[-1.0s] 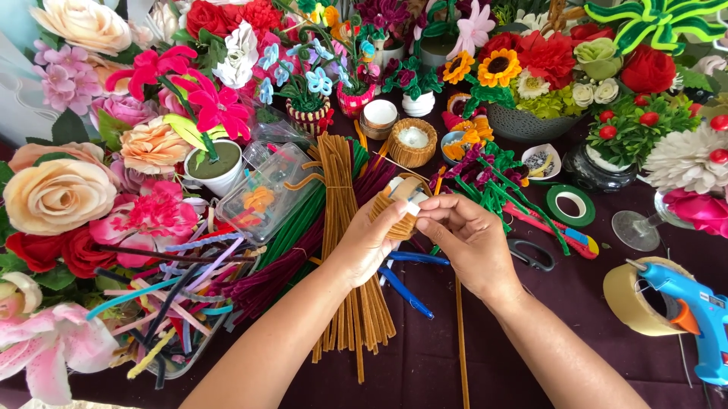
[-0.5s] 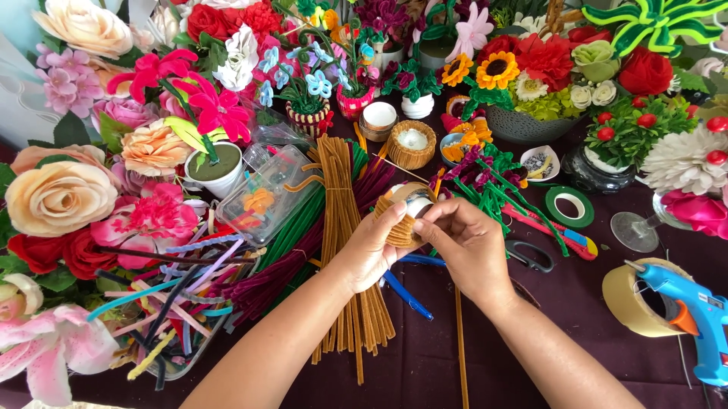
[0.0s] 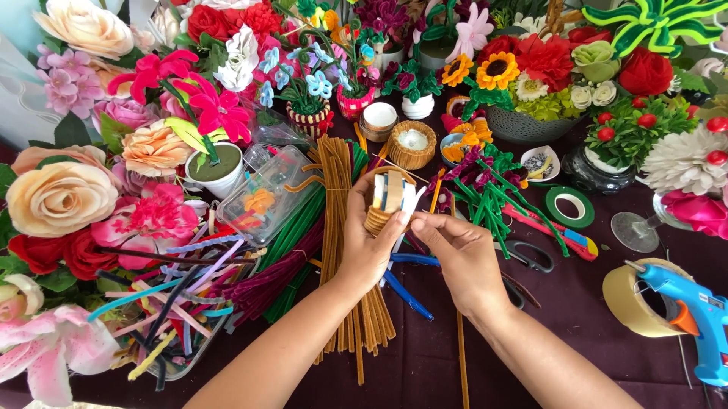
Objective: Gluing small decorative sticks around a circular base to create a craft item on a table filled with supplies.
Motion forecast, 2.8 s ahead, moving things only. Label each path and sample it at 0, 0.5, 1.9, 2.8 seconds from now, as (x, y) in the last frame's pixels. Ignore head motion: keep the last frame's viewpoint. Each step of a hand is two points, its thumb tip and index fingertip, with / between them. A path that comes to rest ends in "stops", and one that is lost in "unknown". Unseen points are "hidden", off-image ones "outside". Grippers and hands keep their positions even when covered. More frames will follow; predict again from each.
white tape backing strip: (408, 207) (414, 212) hidden (443, 221)
left hand: (410, 217)/(381, 176) (418, 227)/(372, 171) (410, 230)/(403, 176) (412, 216)/(386, 173)
right hand: (411, 220)/(408, 215) (412, 226)/(413, 217) (421, 228)/(417, 222) (453, 223)/(460, 210)

